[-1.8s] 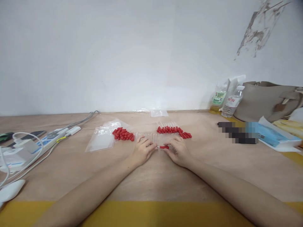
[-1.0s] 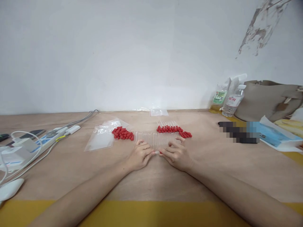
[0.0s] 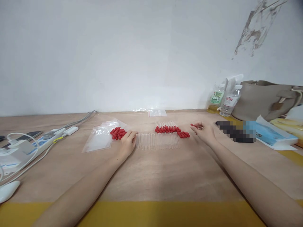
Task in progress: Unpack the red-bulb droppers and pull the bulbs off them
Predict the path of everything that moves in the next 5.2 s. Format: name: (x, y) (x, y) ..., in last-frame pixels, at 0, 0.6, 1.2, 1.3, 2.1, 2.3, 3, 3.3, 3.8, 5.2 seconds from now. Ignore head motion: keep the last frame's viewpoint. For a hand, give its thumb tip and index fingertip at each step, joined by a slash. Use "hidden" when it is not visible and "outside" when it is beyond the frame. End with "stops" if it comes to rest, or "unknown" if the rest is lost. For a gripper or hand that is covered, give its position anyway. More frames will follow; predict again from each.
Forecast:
red rubber bulb: (194, 125) (189, 127) (183, 128) (184, 129) (185, 131) hidden hidden hidden hidden hidden
clear glass dropper tube: (137, 134) (139, 141) hidden hidden hidden hidden hidden hidden hidden hidden
red rubber bulb: hidden hidden hidden hidden (178, 129) (178, 129) (166, 128) (161, 145) (160, 147) (192, 124)
clear glass dropper tube: hidden hidden hidden hidden hidden hidden (160, 123) (153, 144) (156, 146) (140, 131)
left hand: (135, 136)/(138, 134) (142, 142)/(142, 141) (141, 141)/(141, 140) (141, 141)/(141, 140) (142, 141)/(142, 138) (142, 141)/(142, 136) (139, 139)/(138, 129) (149, 145)/(153, 138) (153, 146)/(156, 144) (136, 136)/(140, 133)
right hand: (191, 127)/(193, 125) (192, 128)/(191, 126) (187, 130)/(185, 128) (188, 131)/(186, 131) (187, 126)/(186, 128) (175, 127)/(176, 126) (165, 127)/(165, 129) (165, 146)/(163, 145) (160, 148)/(159, 148) (191, 126)/(191, 121)

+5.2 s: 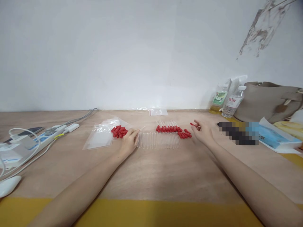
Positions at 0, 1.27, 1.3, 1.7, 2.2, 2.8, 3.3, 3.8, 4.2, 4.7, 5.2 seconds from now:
red rubber bulb: (179, 129) (179, 129) (179, 129) (179, 129) (161, 140) (160, 150) (176, 137) (188, 127) (186, 133) hidden hidden
clear glass dropper tube: hidden hidden hidden hidden (154, 136) (156, 150) (147, 140) (140, 133) (141, 139) hidden hidden
left hand: (137, 135)/(141, 131) (146, 145)/(147, 138) (147, 147)/(148, 138) (146, 146)/(147, 138) (146, 140)/(150, 132) (154, 150)/(154, 151) (143, 141)/(145, 142) (137, 136)/(141, 136) (143, 139)/(142, 136) stops
right hand: (192, 126)/(192, 122) (183, 128)/(183, 128) (181, 128)/(181, 128) (177, 126)/(179, 130) (165, 140)/(165, 140) (160, 150)/(160, 149) (172, 140)/(170, 138) (190, 127)/(191, 124) (186, 130)/(186, 131) (174, 129)/(176, 129) (179, 122)/(179, 124)

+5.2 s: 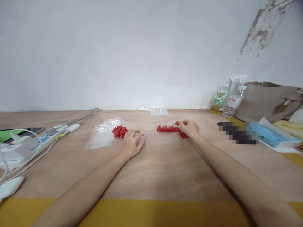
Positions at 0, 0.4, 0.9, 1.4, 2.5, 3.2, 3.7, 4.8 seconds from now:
red rubber bulb: (178, 124) (175, 123) (161, 144) (161, 150) (190, 126) (186, 132) hidden hidden
clear glass dropper tube: (172, 121) (169, 118) (153, 144) (157, 150) (140, 133) (142, 139) hidden hidden
red rubber bulb: hidden hidden hidden hidden (178, 129) (178, 129) (177, 128) (162, 149)
clear glass dropper tube: hidden hidden hidden hidden hidden hidden (174, 123) (158, 148)
left hand: (143, 138)/(144, 135) (143, 138)/(144, 133) (152, 145)/(155, 142) (155, 151)/(156, 151) (139, 137)/(141, 136) (142, 138)/(142, 136) (142, 138)/(142, 136) (156, 149)/(155, 149)
right hand: (180, 122)/(180, 124) (176, 124)/(176, 124) (162, 150)/(161, 143) (161, 152)/(163, 151) (191, 128)/(192, 127) (185, 129)/(185, 131) (177, 127)/(178, 130) (161, 150)/(161, 149)

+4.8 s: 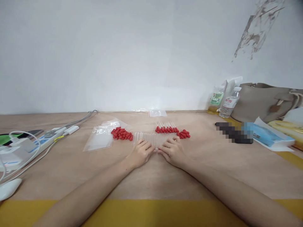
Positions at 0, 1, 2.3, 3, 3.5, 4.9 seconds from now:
red rubber bulb: (160, 149) (169, 145) (183, 135) hidden hidden hidden
clear glass dropper tube: (156, 149) (152, 146) (141, 140) hidden hidden hidden
red rubber bulb: hidden hidden (176, 130) (177, 130) (170, 128) (178, 135)
clear glass dropper tube: hidden hidden hidden (174, 125) (163, 125) (145, 140)
left hand: (154, 150)/(153, 150) (148, 146)/(147, 148) (141, 139)/(141, 138) (140, 139)/(140, 138) (142, 139)/(142, 131) (144, 141)/(143, 143)
right hand: (159, 150)/(159, 149) (171, 144)/(167, 143) (179, 135)/(180, 136) (177, 129)/(179, 130) (169, 129)/(169, 126) (177, 136)/(174, 135)

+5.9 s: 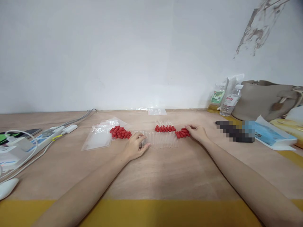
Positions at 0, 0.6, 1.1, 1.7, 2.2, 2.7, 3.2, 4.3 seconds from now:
red rubber bulb: (173, 128) (173, 128) (175, 127) (160, 148) (161, 151) (163, 151) (188, 117) (187, 124)
clear glass dropper tube: hidden hidden (171, 122) (154, 147) (155, 151) (156, 151) (144, 131) (144, 139)
left hand: (148, 144)/(148, 139) (144, 139)/(145, 137) (140, 136)/(140, 129) (151, 147)/(154, 145) (151, 150)/(151, 153) (150, 149)/(148, 155) (141, 134)/(144, 132) (150, 146)/(149, 136)
right hand: (186, 126)/(185, 128) (179, 122)/(180, 124) (175, 126)/(176, 126) (160, 149)/(159, 148) (161, 151)/(160, 150) (168, 151)/(162, 150) (187, 119)/(188, 116) (186, 120)/(185, 124)

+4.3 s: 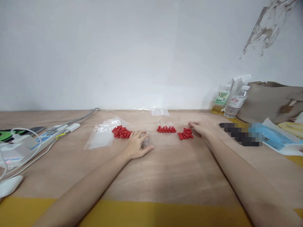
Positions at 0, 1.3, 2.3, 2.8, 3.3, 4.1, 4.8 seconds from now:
red rubber bulb: hidden (166, 137) (165, 152) (192, 121) (189, 127) hidden hidden
clear glass dropper tube: hidden (158, 133) (159, 152) (150, 131) (151, 138) hidden hidden
glass dropper with red bulb: hidden hidden (179, 126) (179, 126) (179, 126) (179, 126) (168, 137)
left hand: (152, 147)/(151, 137) (150, 144)/(153, 134) (155, 151)/(155, 152) (145, 138)/(150, 132) (149, 141)/(152, 140) (152, 146)/(153, 141) (152, 144)/(156, 135)
right hand: (190, 121)/(188, 125) (168, 137)/(169, 139) (165, 153)/(165, 151) (190, 123)/(189, 120) (187, 124)/(189, 127) (183, 124)/(185, 126) (170, 138)/(169, 137)

